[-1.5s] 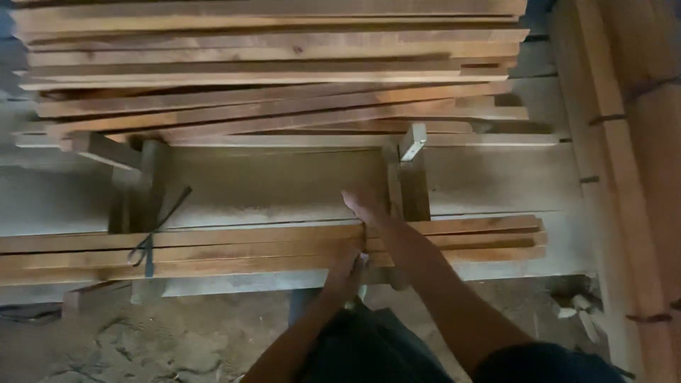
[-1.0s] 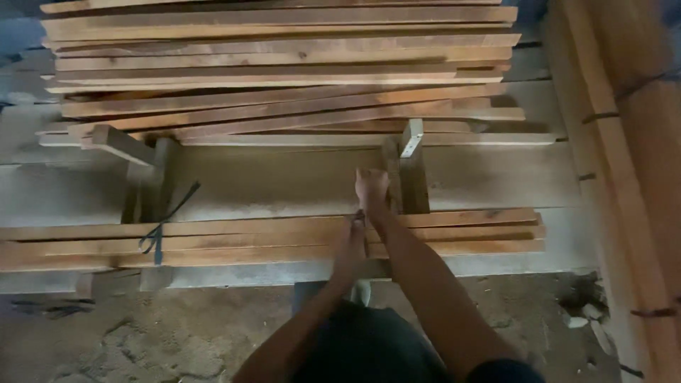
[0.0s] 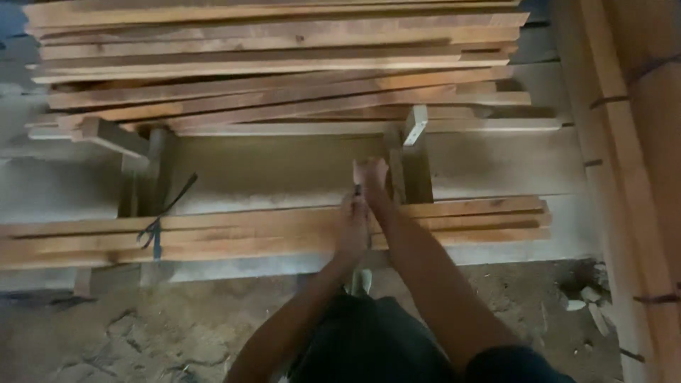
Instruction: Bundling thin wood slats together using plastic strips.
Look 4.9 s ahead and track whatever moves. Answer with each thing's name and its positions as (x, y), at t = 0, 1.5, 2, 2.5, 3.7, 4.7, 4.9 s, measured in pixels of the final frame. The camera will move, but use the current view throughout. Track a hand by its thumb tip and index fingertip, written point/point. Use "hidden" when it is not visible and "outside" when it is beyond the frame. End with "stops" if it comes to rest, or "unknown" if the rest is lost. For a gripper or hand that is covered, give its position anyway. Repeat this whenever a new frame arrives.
dark plastic tying strip: (362, 207) (360, 215) (367, 231) (358, 208) (360, 220) (354, 225) (353, 221)
left hand: (355, 198)/(362, 202) (348, 209)/(358, 216) (364, 231)/(365, 228) (351, 205)/(363, 215) (349, 218)/(358, 225) (347, 186)/(344, 190) (334, 172)/(340, 190)
right hand: (358, 162)/(361, 175) (350, 162)/(355, 172) (343, 175)/(351, 184) (352, 159)/(353, 173) (370, 161)/(375, 171) (349, 225)/(346, 221) (346, 229)/(338, 223)

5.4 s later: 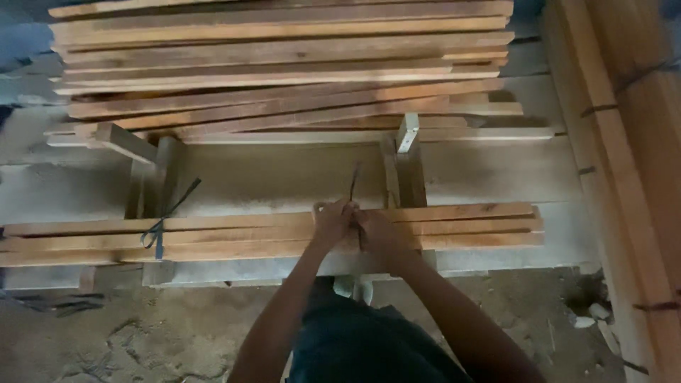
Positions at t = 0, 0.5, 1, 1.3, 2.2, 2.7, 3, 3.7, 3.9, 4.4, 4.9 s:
left hand: (355, 205)/(355, 210) (356, 201)/(354, 211) (360, 217)/(357, 215) (363, 211)/(360, 207) (357, 208)/(356, 212) (344, 202)/(350, 199) (347, 201)/(350, 202) (359, 222)/(344, 210) (355, 219)/(348, 222) (355, 220)/(355, 218) (365, 221)/(360, 222)
right hand: (346, 228)/(348, 231) (376, 207)/(378, 211) (375, 195)/(373, 191) (358, 183)/(360, 177) (364, 218)/(361, 204) (362, 221)/(361, 209) (363, 217)/(365, 213) (361, 220)/(372, 222) (356, 215)/(375, 219) (364, 218)/(368, 204) (363, 219)/(366, 207)

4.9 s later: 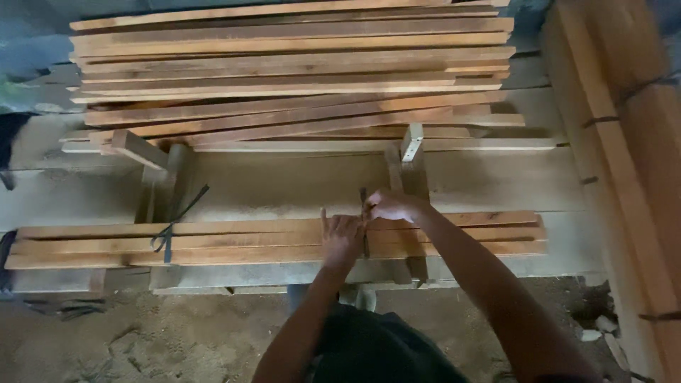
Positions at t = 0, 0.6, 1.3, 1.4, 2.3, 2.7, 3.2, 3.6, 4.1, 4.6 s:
bundle of thin wood slats: (266, 240) (266, 240) (266, 240) (266, 240) (266, 240) (268, 241) (276, 242) (268, 246) (255, 252) (266, 237)
dark plastic tying strip: (364, 221) (363, 219) (365, 218) (364, 216) (361, 236) stops
left hand: (365, 222)/(361, 223) (359, 227)/(353, 228) (355, 222)/(357, 222) (358, 223)/(358, 226) (334, 203)/(328, 215) (327, 216)/(322, 221) (338, 214)/(334, 216) (271, 223)/(267, 205) (231, 258)/(214, 219) (239, 244)/(224, 211)
right hand: (363, 220)/(366, 209) (363, 209)/(372, 207) (359, 198)/(364, 198) (356, 201)/(360, 198) (358, 193)/(358, 199) (354, 201)/(362, 198) (360, 199)/(371, 203) (359, 220)/(372, 198) (353, 254)/(362, 210) (363, 244)/(367, 201)

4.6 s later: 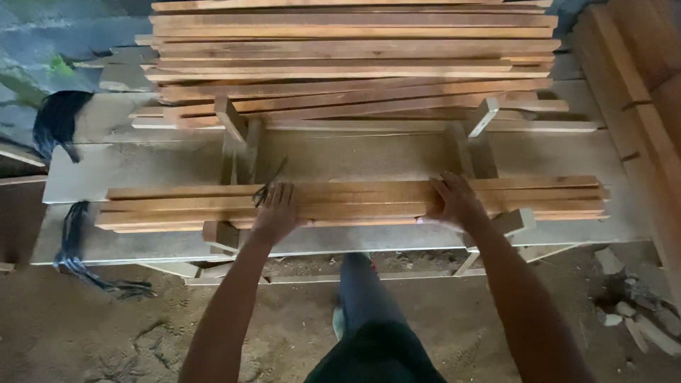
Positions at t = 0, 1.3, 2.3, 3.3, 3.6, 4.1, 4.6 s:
bundle of thin wood slats: (356, 203) (357, 183) stops
left hand: (305, 222)/(295, 188) (336, 199)/(337, 169) (306, 202)/(296, 176) (303, 199)/(296, 171) (303, 202)/(293, 171) (308, 200)/(296, 171) (397, 201)/(385, 170)
right hand: (425, 222)/(429, 181) (355, 200)/(358, 168) (412, 195)/(429, 176) (414, 196)/(427, 171) (413, 195)/(429, 169) (411, 196)/(427, 169) (405, 199)/(421, 174)

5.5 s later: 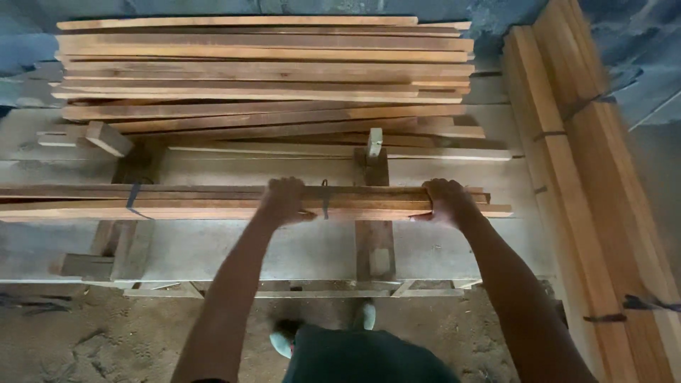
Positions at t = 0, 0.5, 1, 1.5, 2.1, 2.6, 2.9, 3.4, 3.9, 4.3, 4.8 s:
bundle of thin wood slats: (229, 202) (223, 205) (225, 204) (230, 203) (242, 200) (259, 198) (257, 202) (260, 201) (259, 199) (264, 200) (249, 203)
left hand: (312, 221)/(296, 193) (334, 219)/(325, 191) (336, 218)/(325, 190) (336, 216)/(327, 185) (238, 217)/(227, 186) (229, 213)/(218, 187) (219, 216)/(204, 187) (217, 215)/(205, 187) (224, 214)/(210, 186) (231, 217)/(217, 187) (139, 215)/(130, 172)
right hand: (418, 221)/(424, 193) (419, 221)/(421, 190) (413, 219)/(419, 189) (374, 217)/(387, 190) (361, 217)/(379, 187) (293, 215)/(312, 188) (293, 215)/(315, 188) (296, 215)/(314, 189) (299, 215)/(314, 186) (291, 218)/(312, 187) (204, 215)/(227, 186)

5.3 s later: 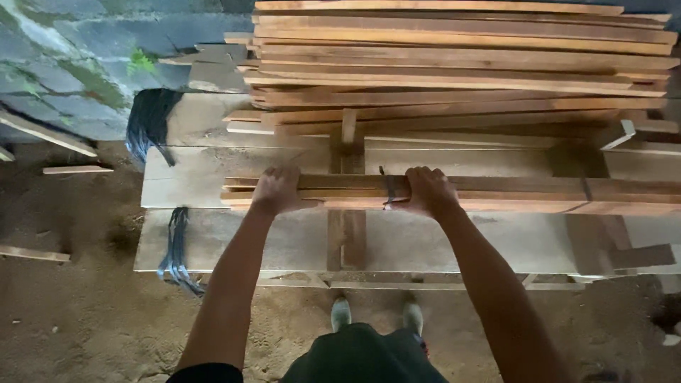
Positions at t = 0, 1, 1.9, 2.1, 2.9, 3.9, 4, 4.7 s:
bundle of thin wood slats: (487, 195) (488, 196) (479, 198) (473, 198) (459, 198) (467, 207) (469, 205) (457, 194)
left hand: (303, 190)/(298, 175) (295, 205)/(276, 176) (374, 204)/(374, 178) (374, 215)/(366, 176) (429, 213)/(414, 179) (430, 224)/(405, 194) (432, 221)/(407, 192) (417, 190)/(398, 165)
right hand: (392, 207)/(411, 182) (392, 209)/(411, 182) (411, 213)/(405, 175) (440, 213)/(435, 178) (512, 213)/(523, 190) (522, 223)/(531, 196) (521, 219)/(529, 195) (509, 195)/(524, 167)

